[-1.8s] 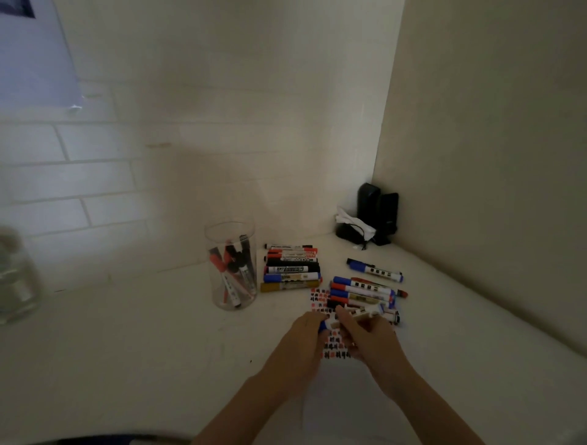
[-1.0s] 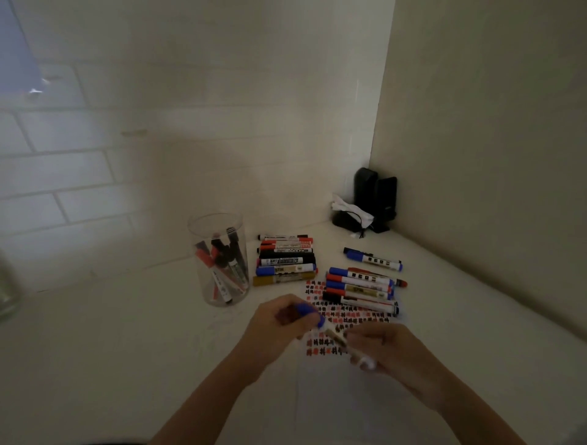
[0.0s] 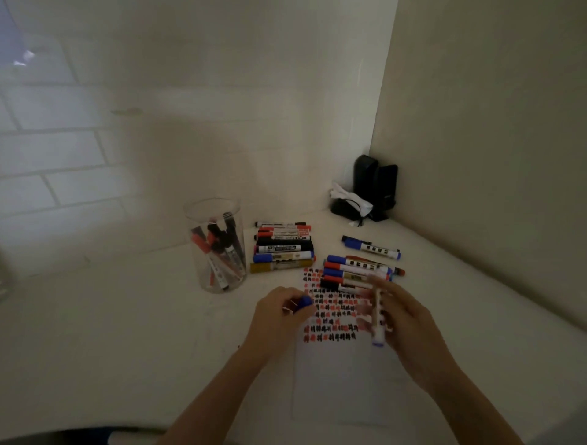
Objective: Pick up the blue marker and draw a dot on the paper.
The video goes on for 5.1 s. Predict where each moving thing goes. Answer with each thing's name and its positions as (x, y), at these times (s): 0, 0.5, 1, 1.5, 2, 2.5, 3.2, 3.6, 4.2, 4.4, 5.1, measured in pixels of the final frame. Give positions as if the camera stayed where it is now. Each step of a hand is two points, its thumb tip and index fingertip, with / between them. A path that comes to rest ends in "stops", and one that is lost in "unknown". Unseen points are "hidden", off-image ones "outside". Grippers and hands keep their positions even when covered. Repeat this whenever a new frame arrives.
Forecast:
blue marker: (378, 317) (391, 300) (389, 302) (392, 311) (392, 310) (388, 312) (398, 308) (367, 300) (328, 295) (325, 291) (319, 296)
left hand: (314, 304)/(312, 297) (342, 338)/(330, 300) (339, 344)/(338, 310) (340, 348)/(341, 320) (340, 348)/(341, 321) (340, 348)/(340, 321) (306, 308)/(314, 290) (287, 291)/(289, 284) (291, 294)/(291, 292) stops
right hand: (380, 293)/(366, 276) (368, 301)/(367, 309) (362, 317)/(372, 312) (364, 318)/(373, 315) (364, 317)/(374, 314) (362, 319)/(371, 320) (370, 310)/(377, 316) (345, 297)/(342, 302) (312, 291)/(312, 299) (313, 289)/(315, 290) (306, 287)/(305, 295)

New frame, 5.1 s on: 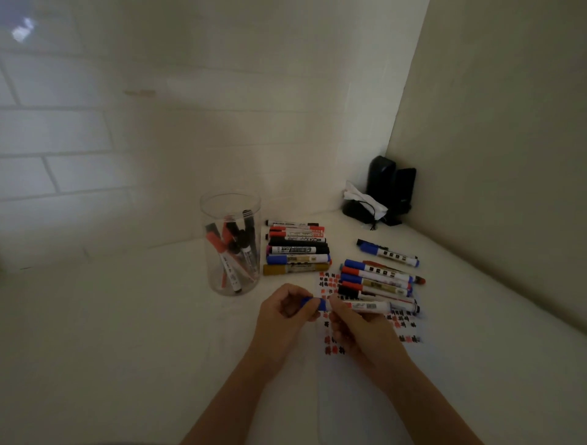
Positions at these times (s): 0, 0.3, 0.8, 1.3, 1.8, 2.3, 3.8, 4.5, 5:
blue marker: (349, 306) (349, 321) (375, 282) (380, 288) stops
blue marker: (297, 259) (297, 259) (297, 259) (304, 259) (310, 241) (353, 291) (419, 324) stops
left hand: (316, 302)/(312, 298) (322, 320)/(322, 303) (307, 310)/(314, 298) (293, 256)/(300, 242) (301, 250)/(300, 242) (341, 300)/(344, 299) (372, 366)/(354, 318) stops
right hand: (333, 295)/(328, 303) (354, 322)/(350, 319) (381, 282)/(380, 272) (371, 331)/(364, 314) (376, 337)/(366, 324) (368, 312)/(363, 306) (393, 329)/(400, 344) stops

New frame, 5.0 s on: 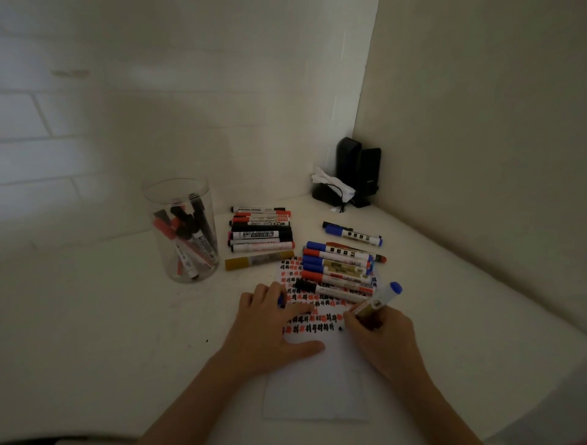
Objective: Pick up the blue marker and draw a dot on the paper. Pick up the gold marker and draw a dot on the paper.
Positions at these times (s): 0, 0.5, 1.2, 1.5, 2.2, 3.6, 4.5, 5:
blue marker: (376, 303) (379, 295) (313, 290) (304, 286) (309, 310) (340, 261) (342, 270) (342, 270)
gold marker: (260, 260) (260, 260) (260, 260) (260, 260) (260, 260) (264, 262) (348, 313) (357, 300)
white marker with black cap: (332, 292) (332, 292) (332, 292) (332, 292) (332, 292) (337, 270) (343, 278) (343, 278)
left hand: (322, 342)/(311, 299) (275, 300)/(269, 269) (281, 297)/(286, 281) (276, 296)/(280, 283) (277, 302)/(274, 276) (252, 265)/(253, 262) (336, 319)/(336, 318) (320, 302)/(325, 295)
right hand: (345, 310)/(354, 322) (358, 285)/(352, 294) (303, 281)/(308, 281) (295, 279)/(300, 284) (313, 309)/(311, 305) (340, 269)/(341, 264) (330, 300)/(334, 320) (353, 285)/(346, 300)

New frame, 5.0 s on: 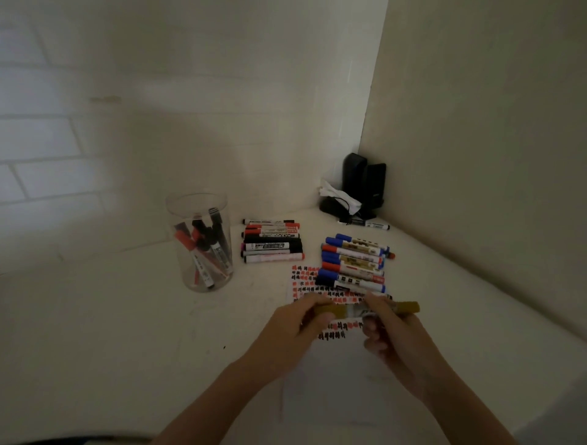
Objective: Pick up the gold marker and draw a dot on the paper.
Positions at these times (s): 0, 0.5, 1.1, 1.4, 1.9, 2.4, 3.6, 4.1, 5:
gold marker: (367, 309) (414, 299) (386, 310) (393, 313) (388, 309) (384, 310) (384, 296) (331, 296) (324, 315)
left hand: (332, 311)/(336, 304) (256, 293)/(270, 309) (303, 312)/(298, 300) (303, 313)/(298, 301) (302, 315)/(297, 300) (302, 314)/(297, 300) (293, 306)/(296, 292) (294, 304)/(297, 295) (296, 312)/(298, 296)
right hand: (363, 295)/(357, 309) (385, 288)/(375, 301) (356, 309)/(359, 324) (358, 315)/(366, 324) (354, 316)/(362, 324) (351, 319)/(360, 326) (355, 290)/(348, 299) (318, 286)/(318, 298) (328, 318)/(326, 321)

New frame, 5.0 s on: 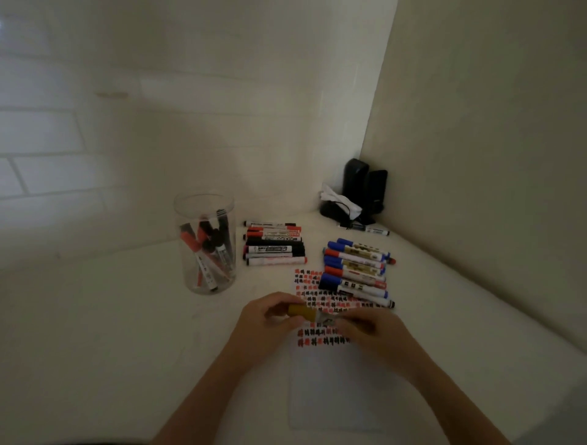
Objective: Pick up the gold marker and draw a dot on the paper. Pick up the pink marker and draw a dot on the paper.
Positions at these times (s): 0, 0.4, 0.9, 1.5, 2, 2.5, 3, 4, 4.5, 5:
gold marker: (330, 319) (357, 277) (359, 283) stops
pink and white marker: (276, 261) (276, 261) (280, 260) (286, 256) (354, 321) (355, 325) (326, 317) (394, 306) (395, 308) (388, 311)
left hand: (303, 316)/(305, 300) (287, 308)/(294, 301) (274, 273)/(277, 258) (280, 264)/(280, 262) (337, 321)/(333, 319) (330, 326)/(330, 342) (306, 291)/(326, 290) (304, 310)/(305, 302) stops
right hand: (335, 322)/(332, 325) (360, 279)/(366, 276) (344, 312)/(338, 301) (357, 312)/(351, 305) (353, 306)/(344, 324) (342, 316)/(332, 335) (325, 313)/(311, 332) (377, 303)/(366, 319) (366, 315)/(369, 317) (360, 323)/(366, 330)

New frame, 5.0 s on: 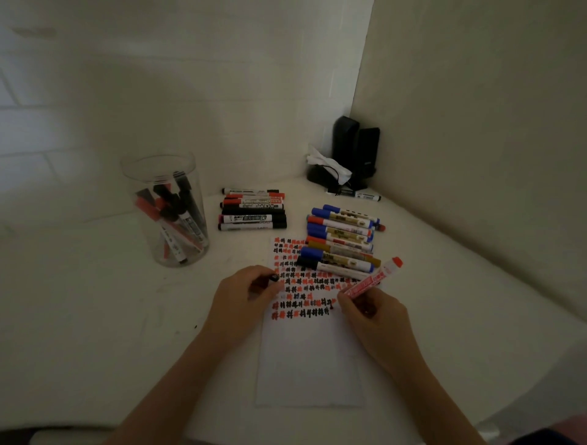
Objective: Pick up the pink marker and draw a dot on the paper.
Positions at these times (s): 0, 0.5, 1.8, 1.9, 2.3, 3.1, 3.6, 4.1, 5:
pink and white marker: (371, 281) (368, 283) (348, 268) (339, 267) (311, 268) (299, 285) (333, 241) (337, 247) (337, 247)
thick black marker with white label: (253, 218) (253, 218) (253, 218) (253, 218) (253, 218) (253, 218) (253, 218) (257, 216) (316, 274)
left hand: (281, 282)/(279, 272) (281, 283)/(279, 274) (268, 274)/(272, 268) (268, 273)/(273, 269) (266, 272)/(272, 269) (265, 276)/(268, 262) (253, 269)/(259, 255) (250, 217)/(249, 198) (302, 275)/(313, 285)
right hand: (339, 294)/(345, 301) (340, 295)/(344, 301) (326, 259)/(317, 266) (318, 258)/(311, 265) (294, 261)/(295, 268) (307, 286)/(302, 284) (349, 237)/(347, 223) (322, 300)/(315, 286) (302, 308)/(298, 270)

